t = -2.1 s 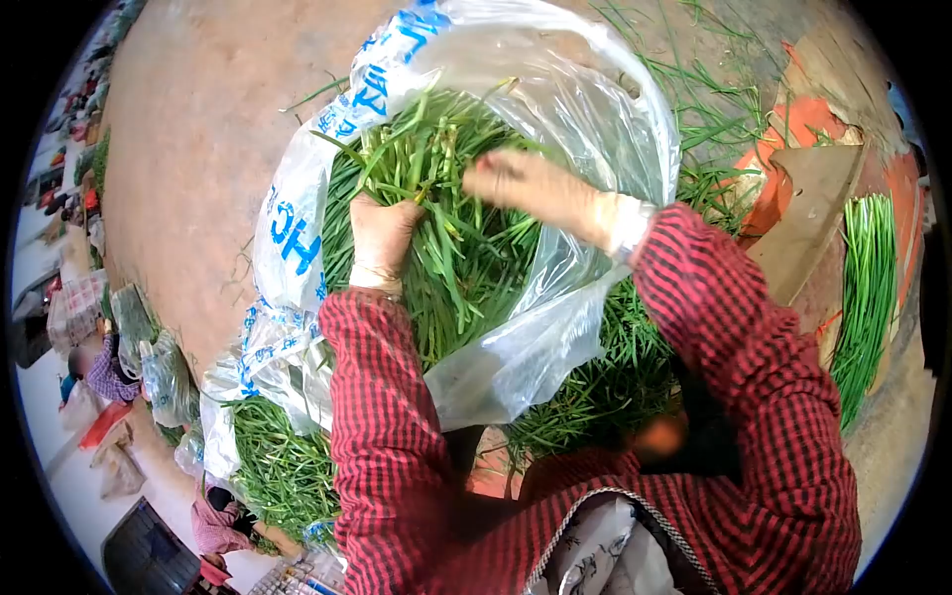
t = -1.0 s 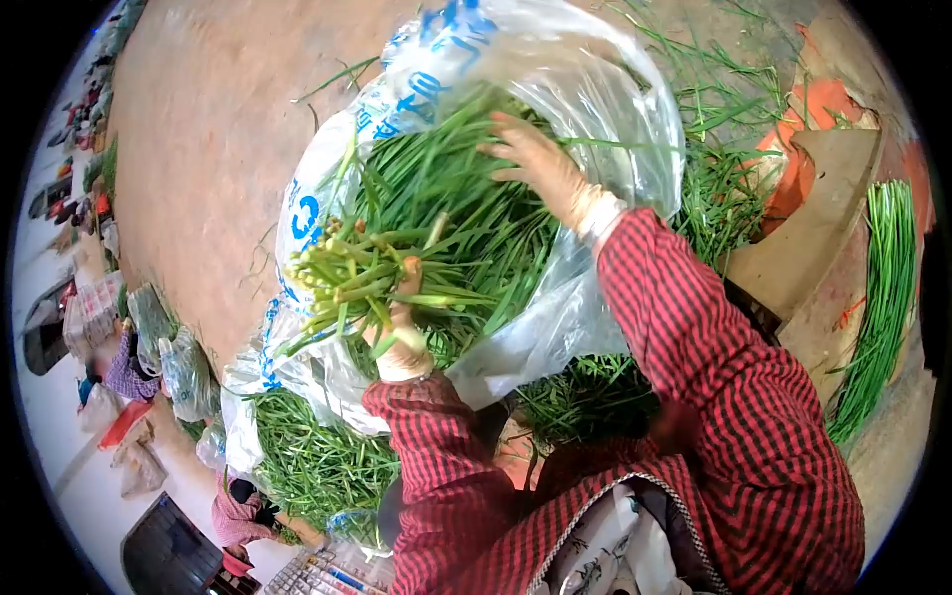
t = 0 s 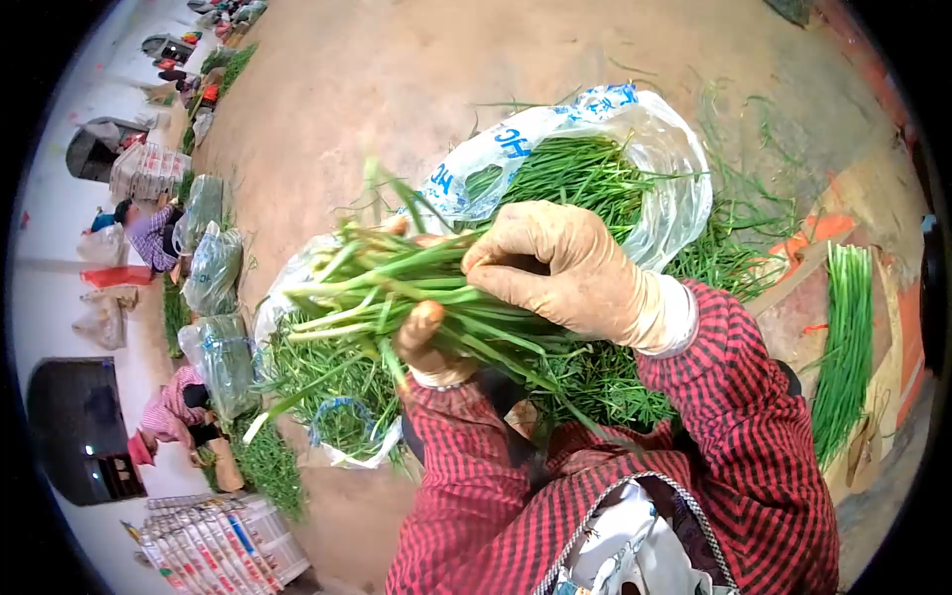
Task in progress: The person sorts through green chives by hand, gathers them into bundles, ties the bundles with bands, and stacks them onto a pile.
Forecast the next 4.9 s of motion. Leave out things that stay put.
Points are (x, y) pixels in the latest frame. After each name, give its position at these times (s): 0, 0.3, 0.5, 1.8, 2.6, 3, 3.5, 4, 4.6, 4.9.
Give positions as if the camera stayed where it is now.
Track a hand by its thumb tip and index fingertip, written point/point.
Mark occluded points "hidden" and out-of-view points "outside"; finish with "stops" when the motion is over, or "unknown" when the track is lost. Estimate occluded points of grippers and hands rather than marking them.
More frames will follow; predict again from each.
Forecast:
bunch of green chives: (439, 297) (482, 406) (485, 439) (481, 445) (505, 418) (667, 387) (658, 354) (675, 371) (722, 342) (713, 350)
left hand: (430, 307)/(398, 223) (455, 426)/(469, 316) (448, 452)/(471, 346) (479, 454)/(478, 399) (481, 411)/(516, 394) (644, 409)/(665, 394) (673, 374)/(714, 373) (721, 397)/(744, 391) (695, 497)/(680, 491) (592, 388)/(574, 363)
right hand: (484, 287)/(479, 264) (517, 351)/(513, 341) (808, 186)/(794, 181) (551, 393)/(529, 358) (487, 477)/(520, 328) (699, 441)/(699, 390) (688, 381)/(692, 348) (681, 397)/(696, 366) (746, 366)/(759, 330) (754, 376)/(755, 326)

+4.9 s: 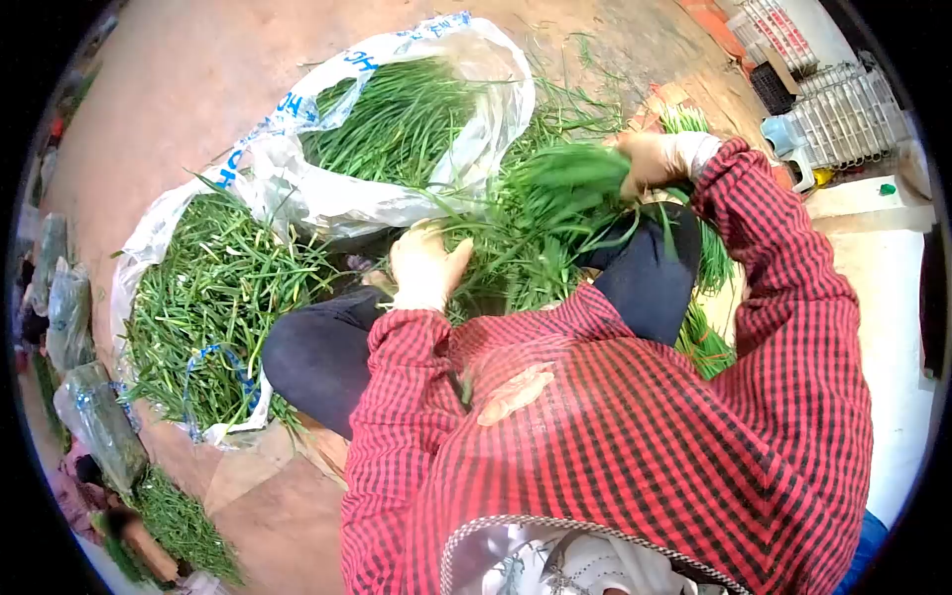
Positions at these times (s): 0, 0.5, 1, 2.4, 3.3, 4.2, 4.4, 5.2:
bunch of green chives: (577, 181) (537, 233) (551, 230) (416, 350) (430, 336) (452, 326) (448, 327) (483, 316)
left hand: (471, 241)/(444, 229) (529, 198)/(552, 206) (583, 294)/(580, 282) (454, 434)/(444, 406) (463, 427)/(448, 401) (426, 414)/(425, 345) (405, 423)/(412, 350) (425, 406)/(437, 336)
right hand: (627, 187)/(610, 154) (566, 274)/(555, 226) (610, 193)/(551, 196) (571, 216)/(560, 176) (550, 190)/(552, 173) (540, 202)/(526, 206) (561, 191)/(551, 151) (583, 129)/(563, 157)

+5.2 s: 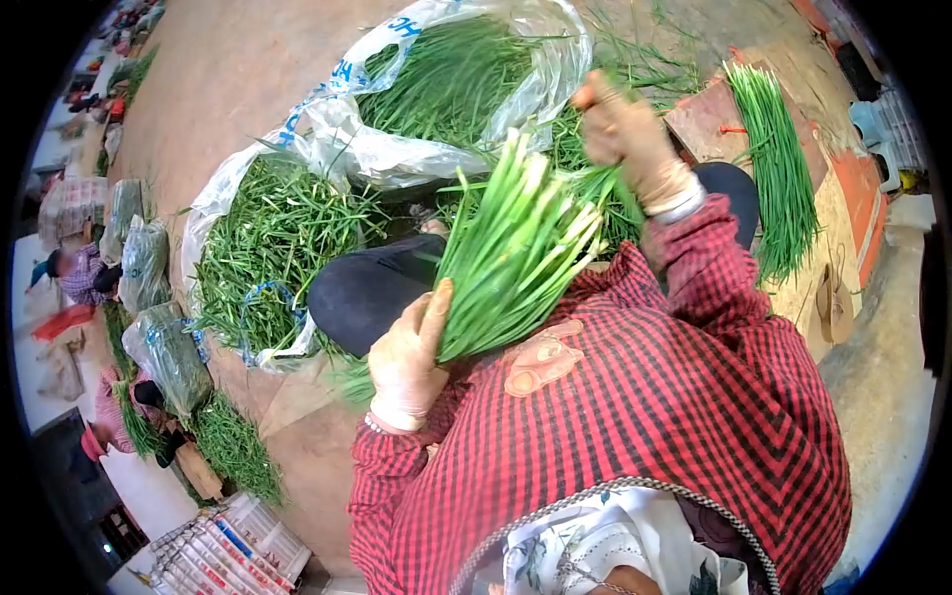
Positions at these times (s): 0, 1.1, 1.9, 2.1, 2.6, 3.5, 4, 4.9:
bunch of green chives: (498, 268) (465, 266) (467, 284) (465, 287) (397, 271) (436, 272) (458, 274) (489, 288)
left hand: (435, 349)/(445, 283) (396, 341)/(414, 275) (402, 346)/(409, 304) (408, 349)/(408, 303) (409, 360)/(407, 325) (440, 366)/(458, 329) (458, 368)/(472, 334) (488, 369)/(485, 333)
right hand: (593, 76)/(577, 107) (520, 243)/(532, 258) (551, 188)/(540, 192) (586, 126)/(581, 133) (550, 192)/(523, 221) (546, 181)/(528, 176) (557, 217)/(526, 179) (539, 204)/(531, 180)

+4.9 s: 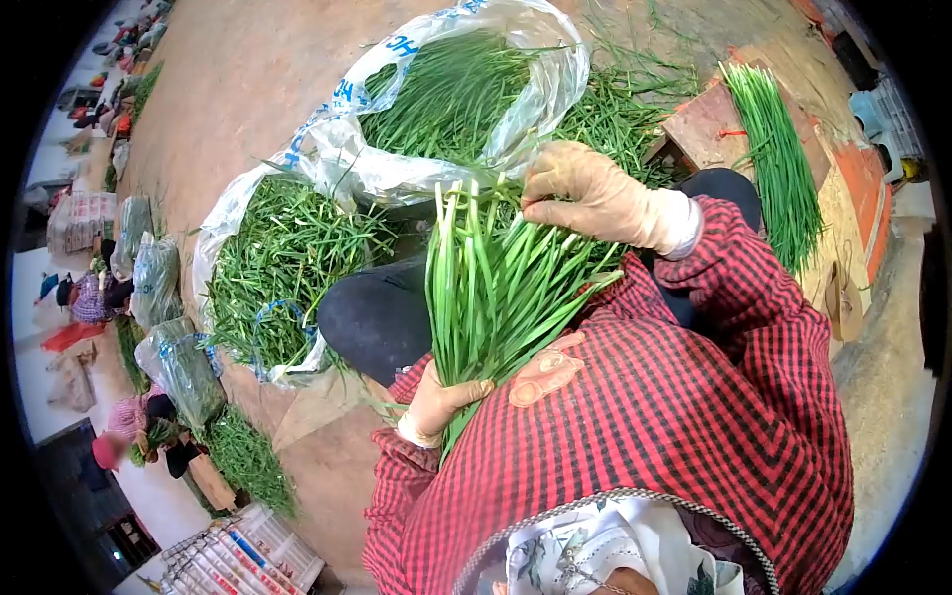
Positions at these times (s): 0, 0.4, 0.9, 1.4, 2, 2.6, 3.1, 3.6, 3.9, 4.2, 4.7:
bunch of green chives: (491, 305) (504, 299) (514, 297) (508, 295) (503, 289) (418, 239) (585, 131) (623, 156) (552, 231) (552, 242) (542, 248)
left hand: (491, 384)/(489, 349) (492, 389)/(497, 355) (493, 390)/(497, 355) (501, 377)/(502, 345) (503, 367)/(505, 339) (451, 309)/(443, 282) (617, 248)/(557, 147) (546, 225)/(570, 214) (407, 177)/(434, 133) (435, 179)/(448, 131) (461, 184)/(498, 123)
right hand: (535, 223)/(528, 199) (605, 112)/(606, 105) (548, 127)/(549, 155) (503, 239)/(513, 222) (491, 222)/(504, 215) (562, 262)/(547, 214) (575, 134)/(558, 114) (641, 184)/(597, 137) (578, 262)/(536, 221) (554, 182)/(522, 171) (534, 162)/(524, 135)

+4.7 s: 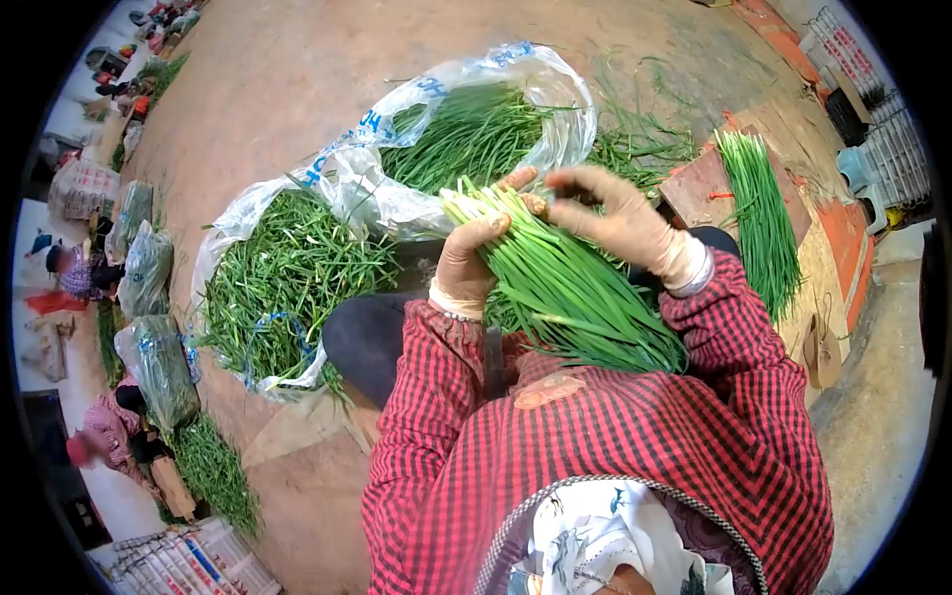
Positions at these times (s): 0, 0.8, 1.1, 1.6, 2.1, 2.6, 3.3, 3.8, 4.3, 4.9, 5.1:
bunch of green chives: (558, 283) (594, 286) (455, 217) (513, 226) (538, 259) (594, 263) (598, 263) (674, 172) (742, 200) (806, 216) (799, 218)
left hand: (499, 219)/(529, 172) (528, 175)/(534, 154) (320, 139)/(316, 108) (434, 143)/(396, 89) (476, 167)/(453, 118) (542, 200)/(546, 156) (544, 177)/(546, 144) (664, 103)/(608, 22) (535, 253)/(532, 241) (697, 211)/(692, 203) (693, 216)/(690, 207)
right hand: (558, 209)/(549, 185) (516, 223)/(502, 121) (597, 272)/(580, 226) (504, 176)/(482, 148) (518, 210)/(521, 201) (548, 157)/(520, 126) (538, 207)/(521, 155) (620, 160)/(604, 90) (817, 184)/(797, 152) (865, 229)/(851, 190) (857, 222)/(841, 181)

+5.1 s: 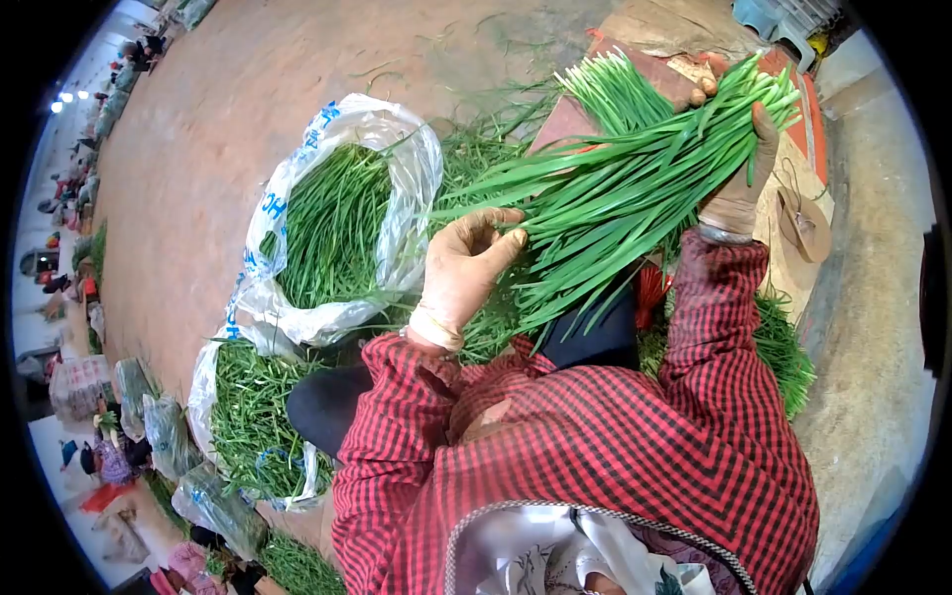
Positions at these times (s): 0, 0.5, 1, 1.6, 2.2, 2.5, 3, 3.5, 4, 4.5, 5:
bunch of green chives: (640, 186) (634, 197) (628, 218) (772, 256) (639, 135) (636, 125) (594, 136) (563, 100) stops
left hand: (517, 235)/(517, 220) (504, 254)/(510, 243) (509, 277)/(512, 265) (453, 270)/(453, 260) (580, 144)/(571, 125) (607, 155)/(597, 128) (544, 171)/(548, 161) (363, 197)/(328, 183) (348, 183)/(317, 178) (368, 179)/(359, 148) (389, 195)/(376, 170)
right hand: (763, 113)/(716, 64) (755, 111)/(702, 59) (743, 116)/(685, 60) (883, 168)/(840, 97) (609, 83)/(639, 64) (607, 78)/(629, 64) (580, 102)/(591, 75) (413, 120)/(412, 105) (396, 179)/(411, 165) (394, 167)/(400, 166) (393, 167)/(402, 161)

